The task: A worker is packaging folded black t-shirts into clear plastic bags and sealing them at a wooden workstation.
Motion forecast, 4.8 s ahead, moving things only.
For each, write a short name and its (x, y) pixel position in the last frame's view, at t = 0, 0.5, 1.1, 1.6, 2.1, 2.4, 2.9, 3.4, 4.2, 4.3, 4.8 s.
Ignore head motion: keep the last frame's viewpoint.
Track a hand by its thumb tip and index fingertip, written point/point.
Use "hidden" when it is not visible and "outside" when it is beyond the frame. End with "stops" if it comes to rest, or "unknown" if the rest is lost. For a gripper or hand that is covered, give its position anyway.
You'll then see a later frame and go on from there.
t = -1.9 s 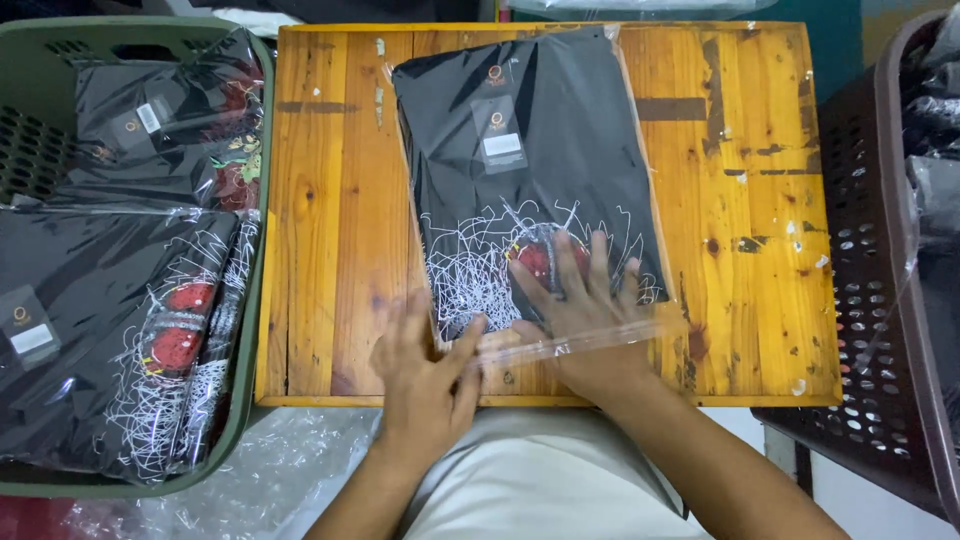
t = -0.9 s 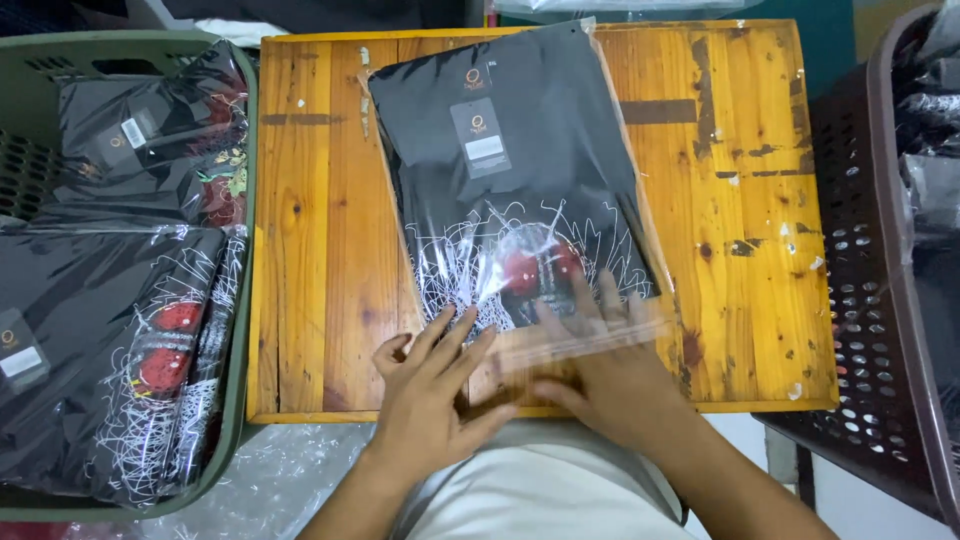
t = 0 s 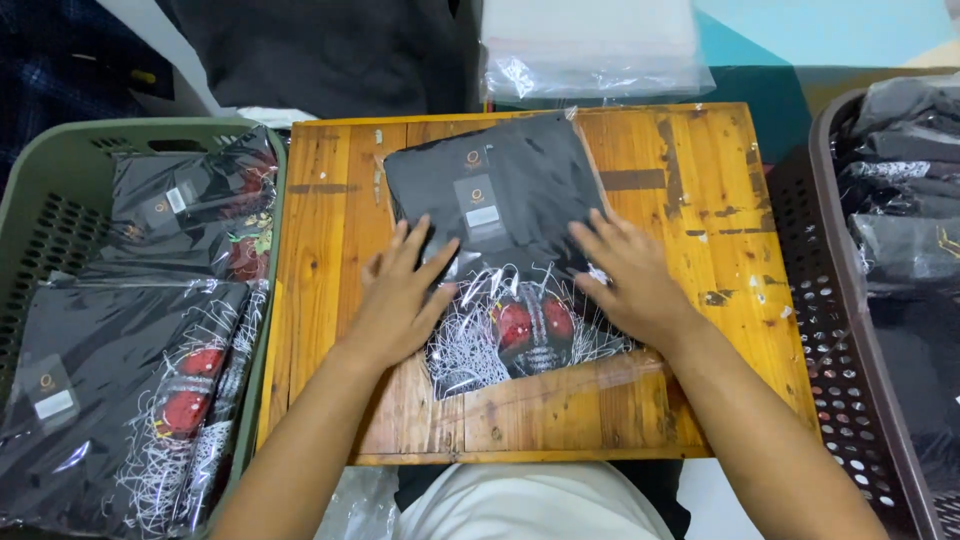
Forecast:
folded black printed t-shirt in a clear plastic bag: (507, 252) (504, 262) (492, 259) (529, 295) (511, 334) (498, 325) (501, 325) (511, 315) stops
thin clear adhesive liner strip: (547, 390) (547, 390) hidden hidden (715, 275) (624, 266) (635, 259) (647, 267) (640, 249) stops
left hand: (450, 293)/(457, 254) (429, 387)/(449, 377) (481, 330)/(500, 332) (381, 367)/(307, 216) (331, 284)/(305, 240) (381, 280)/(328, 253) (609, 296)/(627, 266) (608, 236)/(596, 226) (600, 224)/(601, 224) (604, 225)/(602, 225) (611, 229)/(609, 225)
right hand: (581, 280)/(568, 236) (654, 355)/(631, 341) (531, 393)/(583, 283) (653, 319)/(652, 284) (659, 268)/(648, 258) (632, 271)/(633, 265) (661, 330)/(664, 325) (685, 344)/(683, 344) (627, 293)/(642, 272) (617, 288)/(633, 264) (615, 280)/(625, 272)

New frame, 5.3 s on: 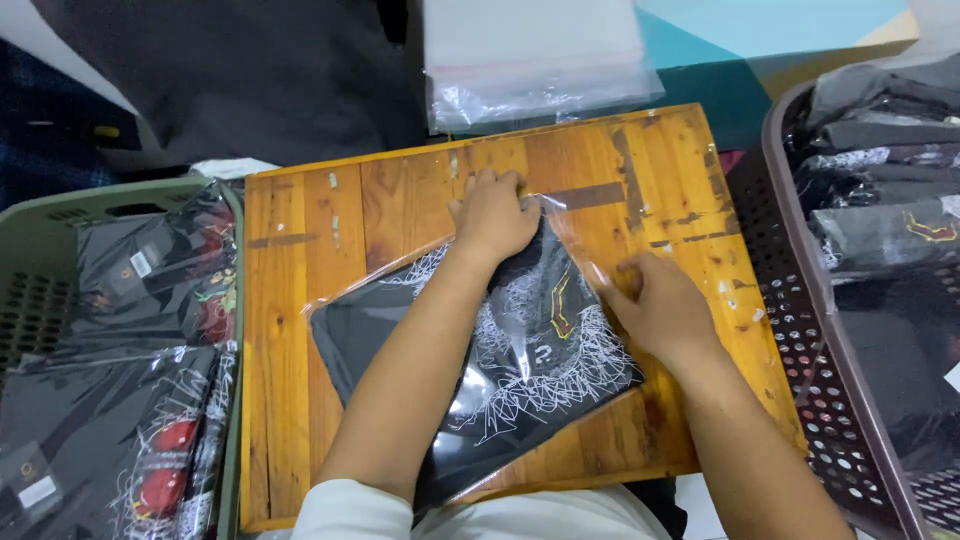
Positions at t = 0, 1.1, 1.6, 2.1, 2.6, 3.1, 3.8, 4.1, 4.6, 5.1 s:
folded black printed t-shirt in a clear plastic bag: (477, 348) (489, 329) (490, 324) (487, 329) (492, 333) (493, 347) (495, 360) (491, 359) (486, 358) (484, 354)
thin clear adhesive liner strip: (594, 273) hidden hidden (584, 262) (657, 242) (704, 232) (776, 217) stops
left hand: (536, 203)/(523, 187) (527, 177)/(539, 177) (536, 189)/(542, 177) (531, 184)/(540, 173) (544, 172)/(549, 168) (552, 209)/(556, 213) (574, 269)/(588, 268) (579, 271)/(584, 269) (583, 264)/(579, 264) (563, 250)/(563, 251)
right hand: (603, 293)/(618, 271) (537, 192)/(546, 181) (544, 181)/(548, 184) (565, 173)/(567, 175) (734, 98)/(727, 104) outside (742, 399)/(753, 401) (648, 351)/(661, 336) (638, 321)/(648, 311) (645, 315)/(646, 314)

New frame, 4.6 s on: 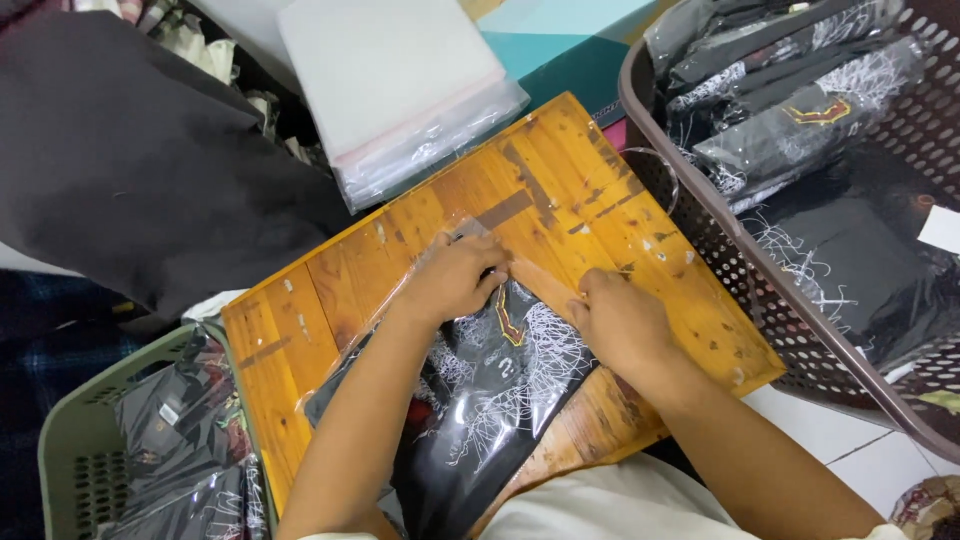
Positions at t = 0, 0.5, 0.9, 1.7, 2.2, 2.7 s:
left hand: (506, 275)/(506, 276) (488, 269)/(493, 268) (473, 256)/(478, 254) (458, 237)/(458, 230) (426, 262)/(409, 254) (357, 422)/(361, 419)
right hand: (575, 306)/(586, 291) (579, 298)/(584, 295) (568, 295)/(577, 298) (554, 324)/(562, 312) (549, 327)/(559, 317) (513, 249)/(520, 242)

